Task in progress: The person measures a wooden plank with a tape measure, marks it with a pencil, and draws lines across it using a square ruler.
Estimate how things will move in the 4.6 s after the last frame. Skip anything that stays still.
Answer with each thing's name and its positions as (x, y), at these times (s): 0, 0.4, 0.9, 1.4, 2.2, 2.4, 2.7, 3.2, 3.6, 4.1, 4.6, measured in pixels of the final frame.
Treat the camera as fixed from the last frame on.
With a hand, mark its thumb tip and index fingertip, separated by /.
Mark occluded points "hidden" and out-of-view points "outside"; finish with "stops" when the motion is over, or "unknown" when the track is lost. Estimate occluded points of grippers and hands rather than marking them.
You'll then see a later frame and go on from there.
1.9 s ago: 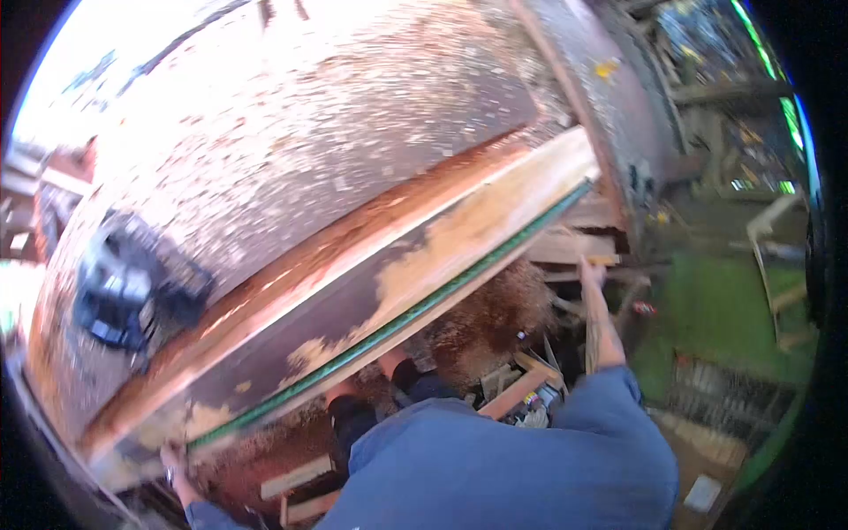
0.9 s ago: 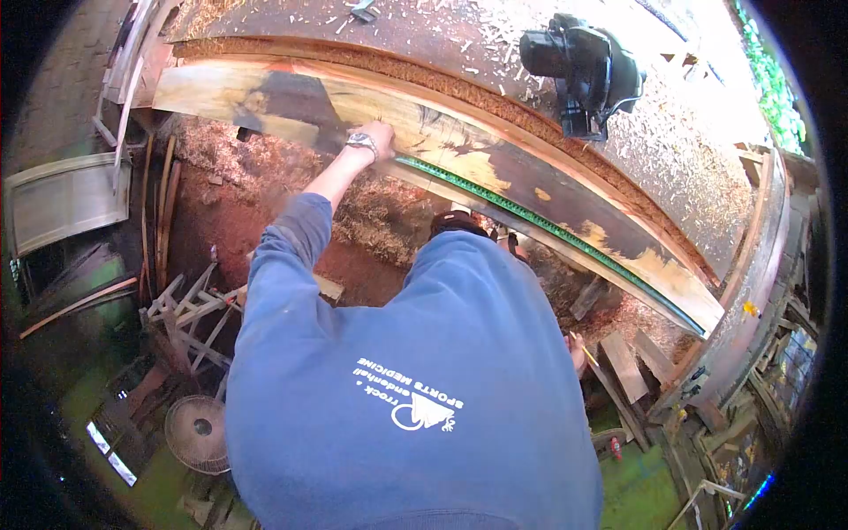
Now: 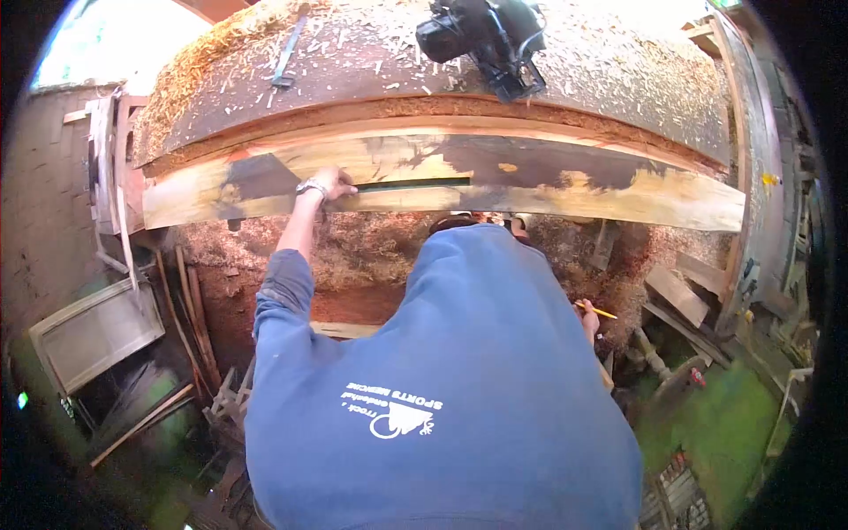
tape measure with green blade: (342, 189) (346, 176) (368, 57) (363, 66) (363, 66) (363, 66) (363, 66) hidden hidden hidden hidden
yellow pencil: (598, 311) (606, 307) (603, 327) (613, 338) (626, 351) (647, 368) (625, 377) (663, 374) (741, 309) (752, 243) (747, 241)
metal square ruler: (286, 53) (286, 53) (286, 53) (286, 49) (381, 126) (578, 137) (698, 216) (714, 204) (727, 218) stops
left hand: (355, 192)/(349, 186) (362, 160)/(366, 159) (381, 52)/(366, 43) (292, 73)/(281, 89) (443, 158)/(455, 156) (596, 165)/(598, 164) (713, 199)/(707, 196) (729, 173)/(722, 170) (738, 189)/(733, 183) stops
right hand: (588, 299)/(584, 297) (594, 299)/(591, 297) (593, 318)/(591, 317) (580, 353)/(576, 353) (617, 347)/(615, 345) (644, 361)/(643, 357) (625, 370)/(623, 368) (661, 365)/(657, 364) (739, 303)/(735, 301) (749, 234)/(748, 229) (747, 234)/(744, 227)

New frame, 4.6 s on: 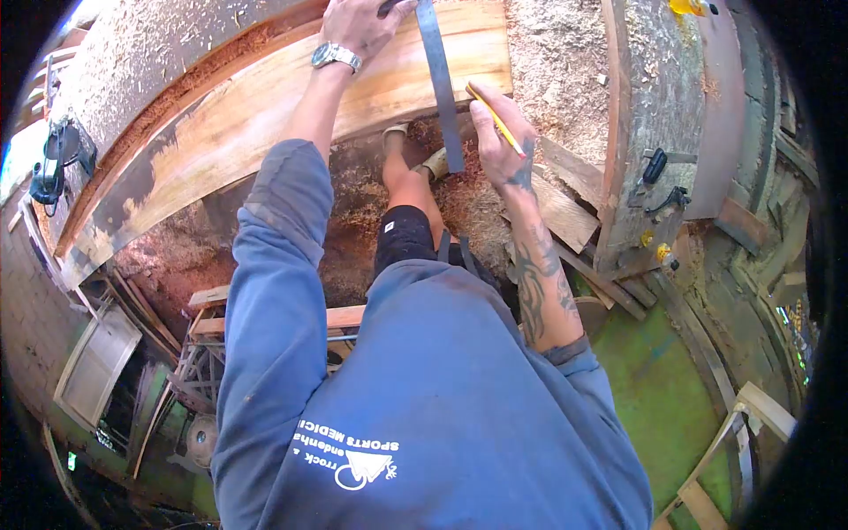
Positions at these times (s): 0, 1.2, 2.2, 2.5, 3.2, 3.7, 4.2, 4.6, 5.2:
yellow pencil: (497, 121) (476, 76) (468, 32) (486, 110) (508, 158) (514, 177) (631, 218) (658, 139) (658, 148)
metal square ruler: (440, 79) (438, 83) (430, 70) (433, 73) (442, 80) (514, 80) (667, 181) (674, 112) (679, 119)
long wooden plank with dark patches: (201, 151) (201, 151) (201, 151) (201, 151) (201, 151) (214, 131) (199, 157) (182, 183) (178, 167)
left hand: (414, 0)/outside (413, 1)/outside outside (415, 4)/outside (415, 6)/outside (425, 38)/(403, 9) (449, 76)/(421, 55) (456, 80)/(435, 58) (415, 226)/(392, 212)
right hand: (482, 103)/(479, 85) (460, 69)/(455, 57) (451, 23)/(446, 15) (467, 84)/(462, 78) (489, 147)/(482, 151) (499, 151)/(482, 162) (627, 200)/(616, 196) (651, 127)/(642, 128) (647, 117)/(646, 121)

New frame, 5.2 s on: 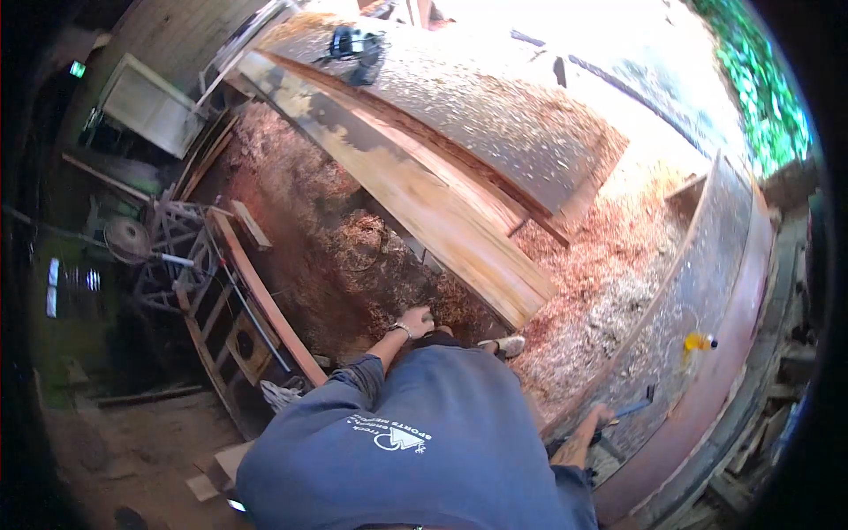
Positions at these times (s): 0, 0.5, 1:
left hand: (432, 324)/(429, 307) (354, 333)/(355, 331) (321, 320)/(323, 319)
right hand: (607, 400)/(605, 404) (498, 370)/(498, 376) (379, 253)/(382, 269)

